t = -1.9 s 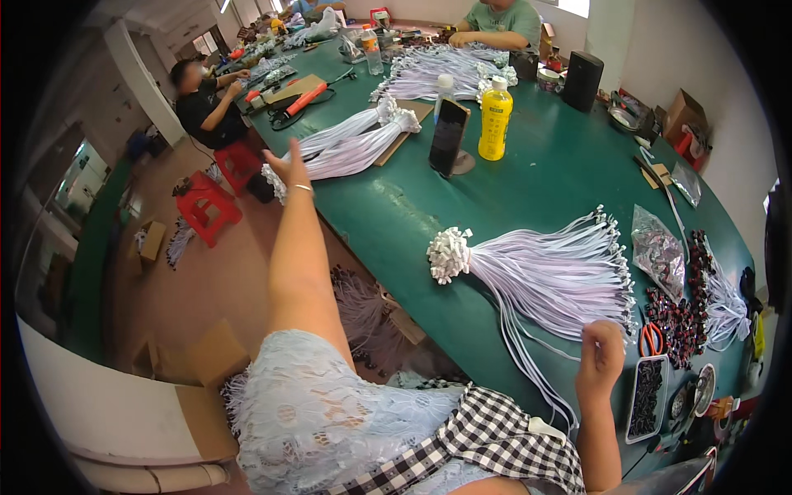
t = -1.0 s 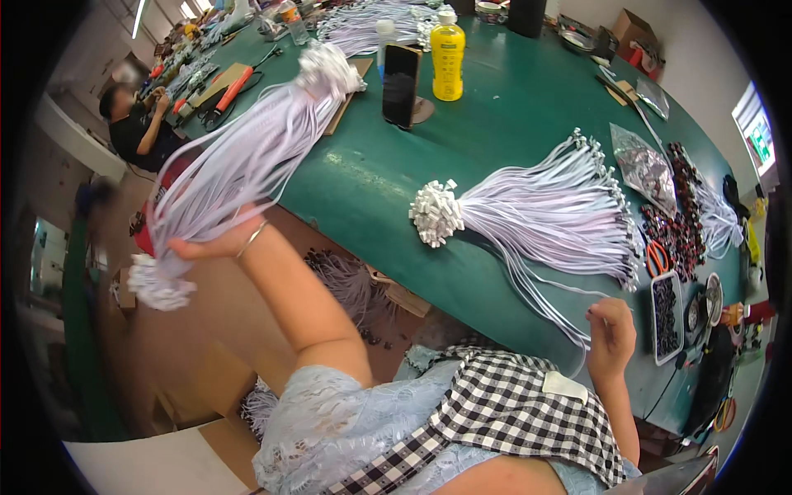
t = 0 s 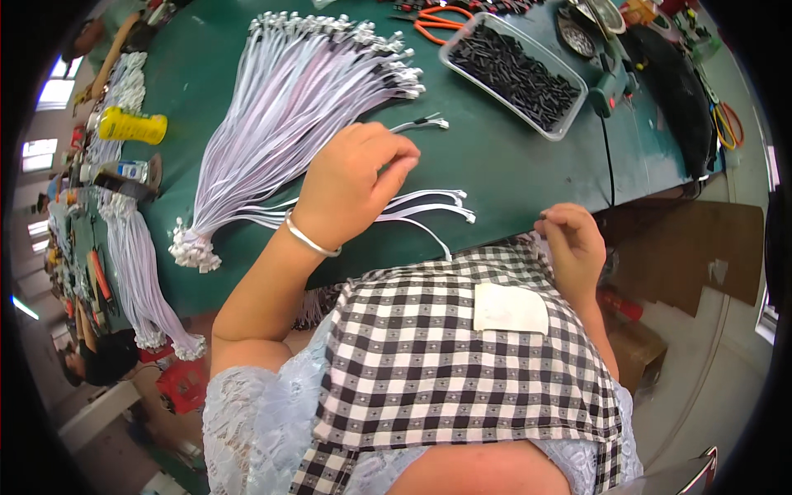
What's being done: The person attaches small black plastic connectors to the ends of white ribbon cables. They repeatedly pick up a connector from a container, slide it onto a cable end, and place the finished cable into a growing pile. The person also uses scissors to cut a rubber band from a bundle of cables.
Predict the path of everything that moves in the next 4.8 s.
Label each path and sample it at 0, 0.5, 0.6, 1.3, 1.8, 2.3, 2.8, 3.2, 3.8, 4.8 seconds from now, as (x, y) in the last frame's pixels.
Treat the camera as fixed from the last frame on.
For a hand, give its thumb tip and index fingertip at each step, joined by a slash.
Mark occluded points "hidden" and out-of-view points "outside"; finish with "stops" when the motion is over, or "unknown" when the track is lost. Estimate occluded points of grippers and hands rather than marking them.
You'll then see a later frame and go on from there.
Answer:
white ribbon cable: hidden (311, 242) (314, 251) (317, 249) (318, 248) (322, 250) (329, 245) (329, 246) (315, 251) (315, 249)
small black sleeve connector: hidden (501, 183) (501, 204) (478, 210) (453, 187) (475, 212) (462, 218) (466, 223) (470, 209) (461, 210)
left hand: (405, 167)/(408, 152) (437, 206)/(452, 190) (437, 214)/(455, 200) (444, 226)/(448, 209) (452, 213)/(453, 221) (452, 222)/(451, 219) (448, 218)/(440, 217) (452, 225)/(446, 222) (445, 206)/(441, 211) (447, 210)/(445, 217)
right hand: (546, 223)/(547, 215) (504, 192)/(505, 178) (504, 212)/(506, 201) (486, 215)/(483, 205) (463, 194)/(459, 180) (476, 217)/(476, 206) (468, 229)/(469, 218) (468, 228)/(468, 224) (474, 218)/(477, 208) (467, 219)/(472, 206)

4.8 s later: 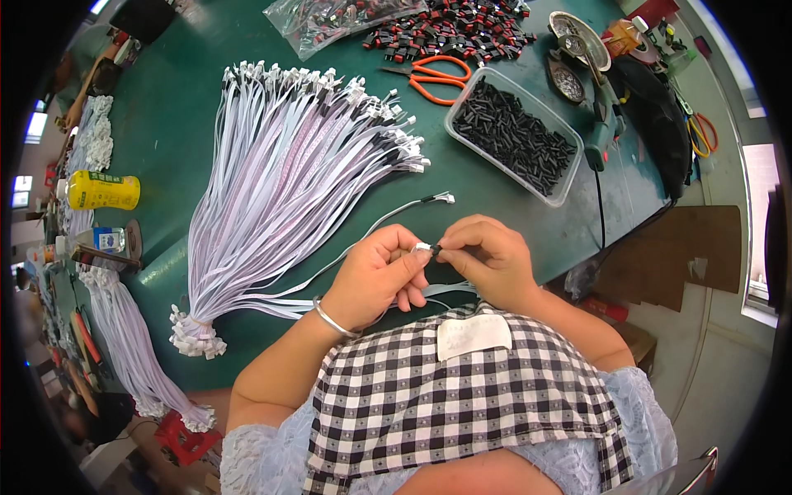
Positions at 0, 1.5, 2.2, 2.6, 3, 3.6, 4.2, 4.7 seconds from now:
white ribbon cable: (307, 301) (300, 301) (298, 300) (305, 274) (350, 256) hidden hidden hidden
white ribbon cable: hidden hidden hidden hidden hidden (342, 280) (313, 290) (312, 298)
small black sleeve connector: (437, 249) (442, 250) (438, 249) (428, 224) (417, 197) hidden hidden hidden
left hand: (424, 250)/(423, 256) (416, 258)/(429, 254) (415, 276)/(410, 254) (418, 224)/(417, 216) (350, 259)/(359, 201) (317, 224)/(313, 170) (431, 258)/(433, 249) (435, 258)/(435, 254)
right hand: (443, 255)/(446, 244) (449, 252)/(448, 244) (443, 257)/(438, 248) (456, 228)/(447, 216) (528, 167)/(524, 150) (512, 138)/(518, 129) (513, 251)/(502, 239) (453, 241)/(448, 229)

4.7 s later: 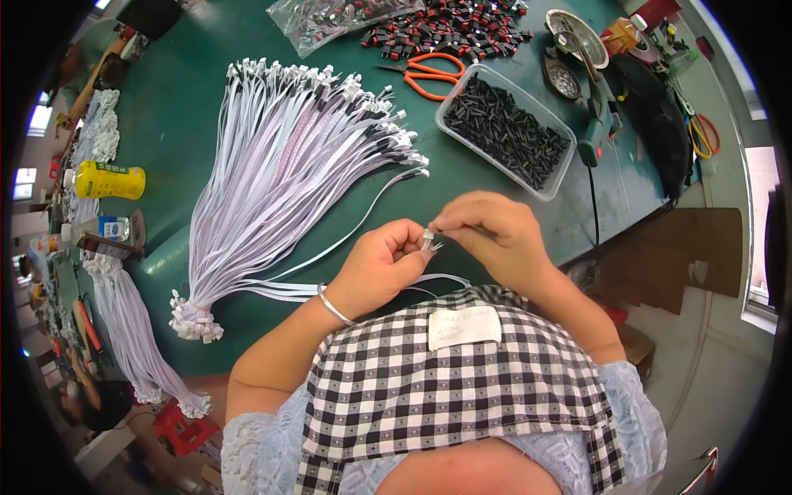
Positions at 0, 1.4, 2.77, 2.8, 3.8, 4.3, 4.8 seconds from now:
white ribbon cable: (309, 287) (308, 287) (325, 248) stops
white ribbon cable: hidden hidden (324, 291) (324, 291) (302, 301) stops
small black sleeve connector: (432, 228) (441, 243) hidden hidden hidden hidden hidden
small black sleeve connector: hidden hidden hidden hidden hidden (509, 132) (451, 243)
left hand: (430, 252)/(430, 248) (427, 251)/(425, 248) (437, 275)/(444, 266) (439, 280)/(446, 272) (435, 251)/(435, 247) (429, 246)/(428, 245) (433, 253)/(432, 246)
right hand: (447, 235)/(442, 223) (447, 251)/(446, 239) (505, 146)/(504, 135) (502, 144)/(502, 134) (514, 139)/(511, 132) (516, 134)/(510, 125) (460, 246)/(454, 239)

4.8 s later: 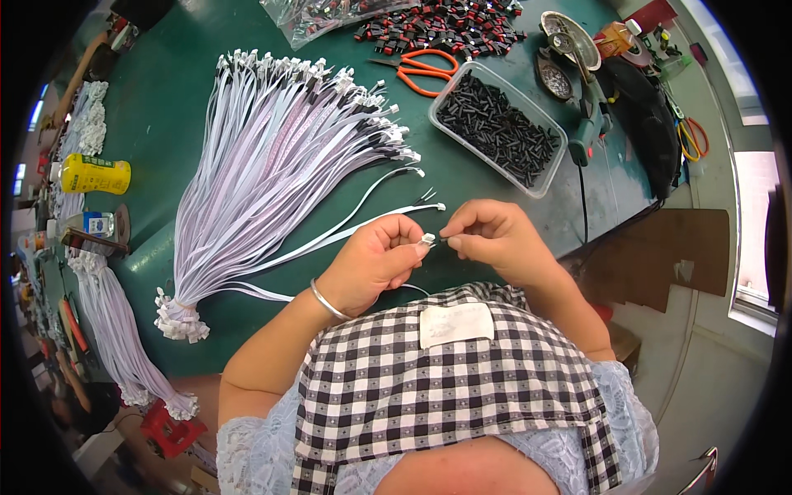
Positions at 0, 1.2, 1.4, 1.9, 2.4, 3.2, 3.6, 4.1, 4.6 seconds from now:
white ribbon cable: (290, 298) (289, 299) (288, 300) (287, 300) (289, 301) (307, 270) (323, 251) stops
left hand: (424, 249)/(422, 243) (425, 250)/(422, 244) (424, 250)/(422, 243) (424, 249)/(420, 244) (426, 267)/(427, 245) (417, 213)/(422, 204) (419, 235)/(420, 222) (411, 282)/(417, 272) (393, 233)/(399, 223)
right hand: (451, 242)/(444, 236) (444, 242)/(441, 238) (444, 242)/(441, 238) (442, 241)/(438, 238) (440, 244)/(436, 241) (495, 186)/(489, 168) (493, 145)/(491, 132) (492, 134)/(489, 128) (480, 127)/(472, 109)

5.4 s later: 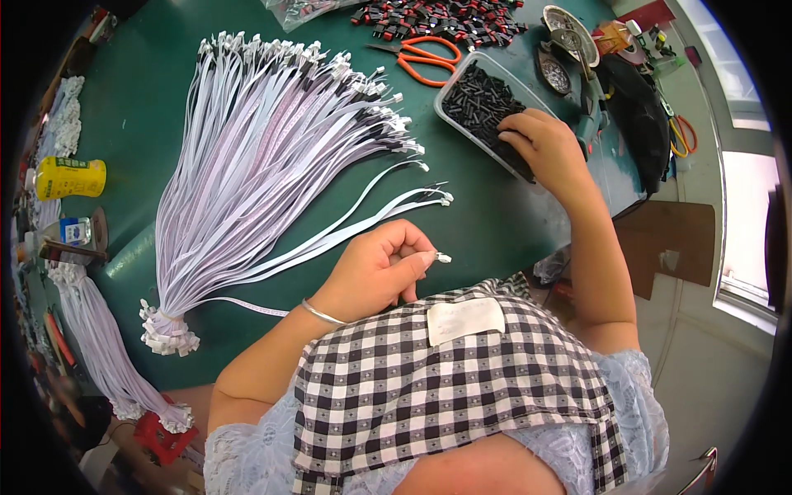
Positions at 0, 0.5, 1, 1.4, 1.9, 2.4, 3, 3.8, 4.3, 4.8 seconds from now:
small black sleeve connector: hidden hidden hidden hidden (520, 144) (448, 235) (453, 237) (440, 235) (436, 220) (461, 225)
left hand: (426, 259)/(427, 259) (424, 251)/(432, 240) (426, 252)/(434, 234) (426, 248)/(433, 234) (426, 250)/(424, 244) (425, 230)/(419, 228) (430, 239)/(428, 233) (433, 240)/(429, 232) (434, 250)/(430, 241) (435, 248)/(424, 242)
right hand: (505, 134)/(505, 128) (523, 159)/(511, 137) (498, 125)/(497, 113) (505, 125)/(512, 118) (529, 150)/(525, 134) (454, 242)/(458, 235) (453, 244)/(456, 237) (448, 236)/(448, 233) (443, 226)/(443, 219) (465, 230)/(466, 221)

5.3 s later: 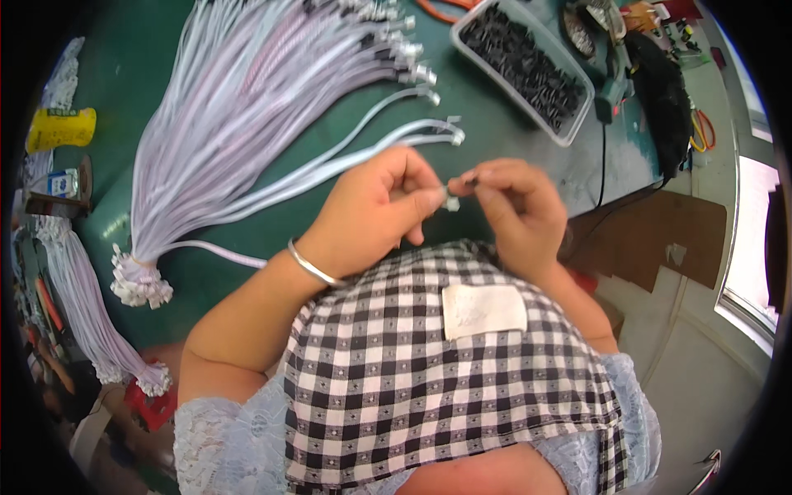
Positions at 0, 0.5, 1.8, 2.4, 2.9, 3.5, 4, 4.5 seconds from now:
fanned bundle of white ribbon cables: (229, 109) (229, 109) (229, 109) (229, 109) (229, 109) (231, 103) (218, 93) (172, 69)
white ribbon cable: (262, 264) (263, 267) (266, 268) (272, 262) (285, 236) (286, 176) hidden hidden
small black sleeve connector: (471, 182) (454, 195) (447, 195) hidden hidden hidden hidden hidden
left hand: (441, 196)/(431, 193) (435, 205)/(430, 198) (440, 205)/(433, 197) (429, 216)/(442, 170) (428, 191)/(436, 153) (228, 216)/(189, 165) (174, 194)/(162, 159) (129, 147)/(127, 119)
right hand: (477, 188)/(478, 179) (461, 204)/(459, 191) (459, 200)/(455, 189) (452, 201)/(444, 193) (446, 193)/(439, 187) (394, 112)/(391, 104) (325, 50)/(318, 45) (257, 8)/(251, 8)

